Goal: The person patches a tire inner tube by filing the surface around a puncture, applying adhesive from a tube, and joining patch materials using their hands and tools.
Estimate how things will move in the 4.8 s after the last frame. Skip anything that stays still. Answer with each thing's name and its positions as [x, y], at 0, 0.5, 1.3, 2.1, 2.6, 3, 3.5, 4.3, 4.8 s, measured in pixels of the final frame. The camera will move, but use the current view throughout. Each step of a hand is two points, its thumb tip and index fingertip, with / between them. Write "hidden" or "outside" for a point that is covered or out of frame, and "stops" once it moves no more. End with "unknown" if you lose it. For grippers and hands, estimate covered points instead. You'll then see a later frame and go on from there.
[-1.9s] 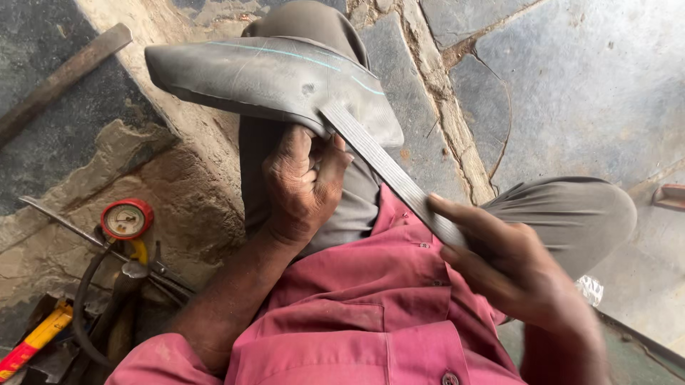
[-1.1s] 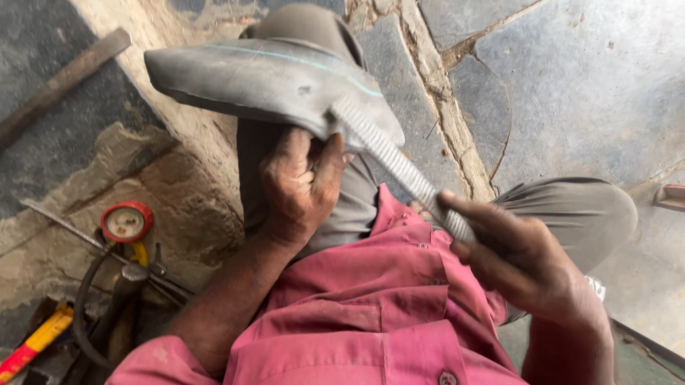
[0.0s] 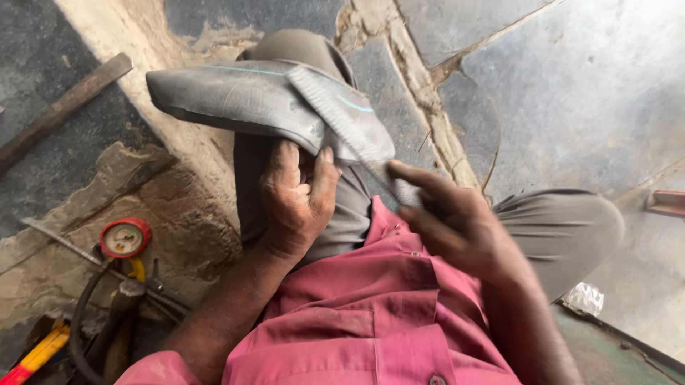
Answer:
gray rubber inner tube: [270, 104] [264, 100] [269, 103] [271, 110] [266, 110] [267, 111] [259, 112] [262, 116] [262, 104]
flat metal file: [351, 137] [370, 146] [354, 138] [349, 140] [367, 164] [363, 156] [375, 185] [368, 179] [364, 182]
left hand: [325, 150]/[315, 142] [324, 147]/[317, 138] [323, 150]/[318, 135] [326, 152]/[322, 144] [326, 153]/[322, 148] [328, 157]/[316, 158] [320, 153]/[311, 156] [313, 157]/[301, 157] [318, 156]/[305, 160]
right hand: [405, 215]/[394, 170] [426, 223]/[413, 180] [411, 214]/[398, 171] [400, 215]/[391, 174] [419, 232]/[407, 186] [417, 226]/[405, 180] [431, 250]/[411, 202] [418, 243]/[405, 193] [411, 245]/[398, 198]

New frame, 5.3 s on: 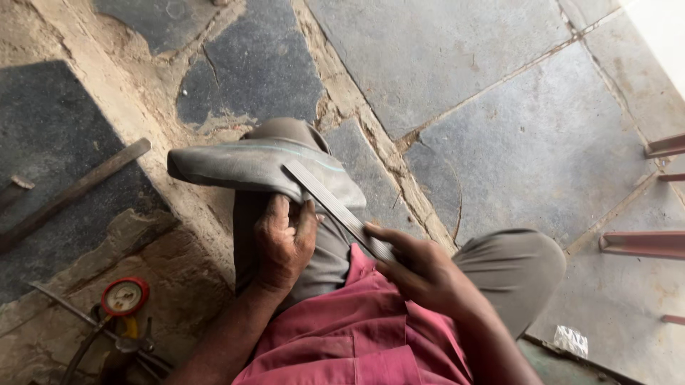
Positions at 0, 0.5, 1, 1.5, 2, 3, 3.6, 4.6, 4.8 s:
flat metal file: [337, 211] [331, 196] [339, 192] [353, 205] [358, 216] [330, 202] [343, 198] [360, 217] [328, 190]
right hand: [382, 261]/[371, 226] [372, 250]/[363, 215] [386, 249]/[374, 213] [399, 259]/[387, 223] [404, 270]/[387, 229] [377, 259]/[367, 220] [388, 254]/[377, 219] [407, 273]/[389, 233] [371, 244]/[360, 210]

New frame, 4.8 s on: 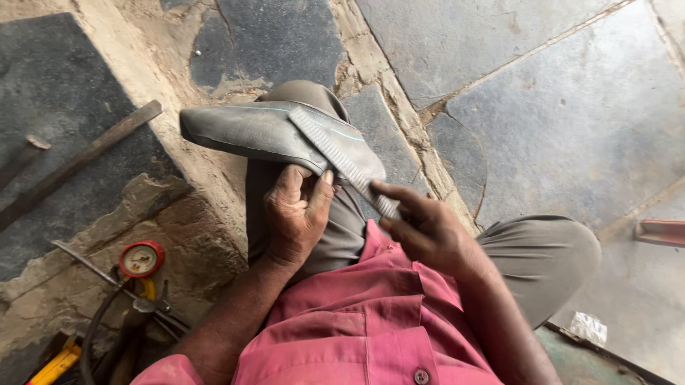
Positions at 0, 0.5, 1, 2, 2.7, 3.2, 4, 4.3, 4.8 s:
gray rubber inner tube: [281, 137] [284, 135] [278, 127] [282, 124] [285, 131] [281, 128] stops
flat metal file: [345, 165] [353, 161] [360, 169] [377, 191] [348, 164] [355, 166] [342, 153] [358, 176] [347, 163]
left hand: [330, 174]/[321, 178] [327, 172]/[318, 168] [323, 166]/[314, 165] [327, 166]/[317, 162] [327, 170]/[314, 163] [325, 166]/[314, 166] [329, 167]/[316, 162] [328, 160]/[318, 155] [328, 158]/[318, 154]
right hand: [387, 225]/[377, 188] [393, 223]/[385, 187] [407, 229]/[397, 190] [420, 252]/[404, 207] [396, 225]/[385, 187] [400, 226]/[391, 186] [384, 218]/[377, 180] [401, 238]/[390, 196] [389, 225]/[381, 184]

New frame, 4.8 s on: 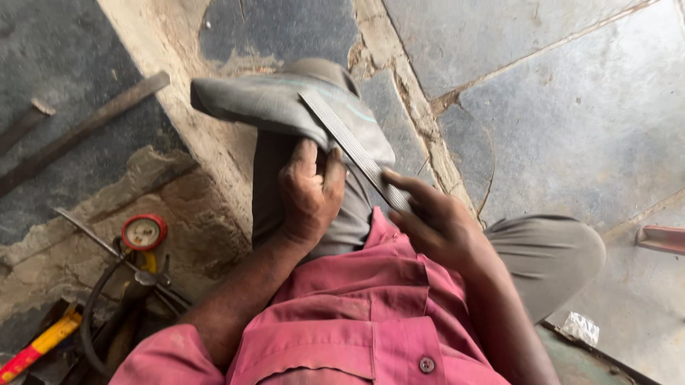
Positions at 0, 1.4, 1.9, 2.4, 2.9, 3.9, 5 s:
gray rubber inner tube: [293, 109] [290, 102] [293, 80] [301, 83] [304, 84] [291, 81] [287, 129]
flat metal file: [355, 151] [349, 129] [350, 116] [351, 137] [357, 151] [336, 100] [106, 213]
left hand: [337, 146]/[326, 141] [329, 144]/[320, 129] [319, 115]/[318, 102] [322, 119]/[323, 120] [321, 122]/[323, 125] [321, 131]/[322, 132] [116, 177]/[122, 200]
right hand: [397, 216]/[390, 174] [388, 194]/[380, 156] [389, 182]/[383, 145] [393, 199]/[384, 162] [384, 209]/[377, 172] [370, 161]/[366, 126] [386, 212]/[367, 167]

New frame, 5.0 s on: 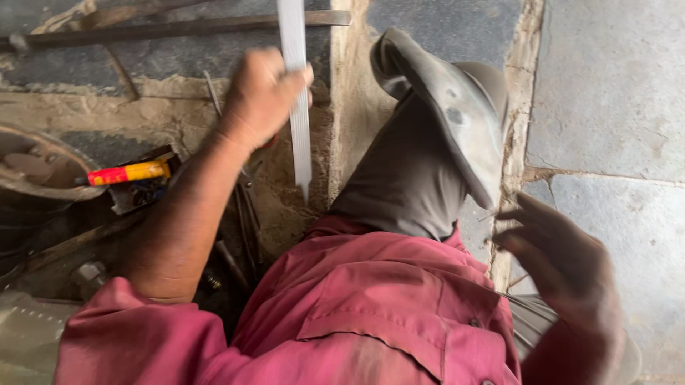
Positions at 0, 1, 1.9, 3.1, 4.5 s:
flat metal file: [298, 91] [319, 152] stops
red and yellow adhesive tube: [128, 173] [141, 163] [582, 138] [558, 123] [553, 127]
small black cap: hidden hidden hidden [502, 109] [479, 110]
left hand: [308, 69]/[294, 89] [128, 179]/[125, 161] [507, 150]/[537, 107] [501, 114]/[495, 101] [477, 110]/[464, 111]
right hand: [511, 246]/[520, 197] [530, 258]/[542, 220] [601, 150]/[576, 122] [599, 135]/[580, 120] [572, 131]/[589, 112]

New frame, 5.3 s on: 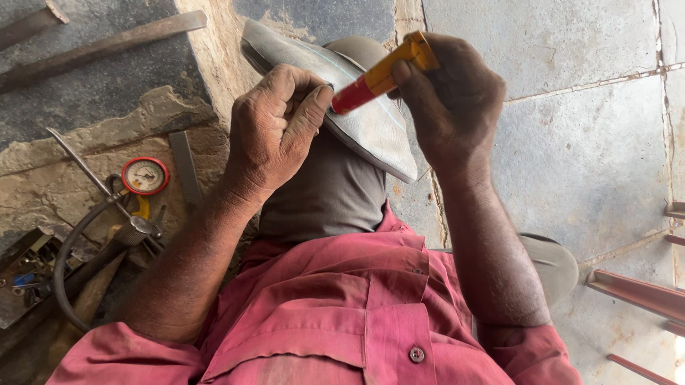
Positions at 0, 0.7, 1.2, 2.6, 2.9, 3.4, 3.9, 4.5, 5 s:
red and yellow adhesive tube: [380, 78] [379, 68] [379, 63] [375, 78] [423, 47] [401, 60] [410, 75] [409, 72] [187, 127]
small black cap: [330, 88] [329, 86] [329, 87] [324, 84] [323, 82] [332, 81] [351, 91] [346, 90] [113, 139]
left hand: [328, 91]/[320, 92] [326, 90]/[319, 90] [326, 90]/[319, 91] [324, 89]/[315, 93] [312, 83]/[316, 92] [325, 82]/[328, 93] [355, 105]/[344, 78] [352, 94]/[336, 83] [158, 146]/[148, 123]
right hand: [401, 68]/[410, 46] [395, 50]/[404, 30] [393, 42]/[402, 25] [387, 68]/[401, 39] [468, 36]/[462, 17] [452, 54]/[439, 40] [460, 65]/[442, 51] [461, 65]/[443, 49] [399, 88]/[403, 61]

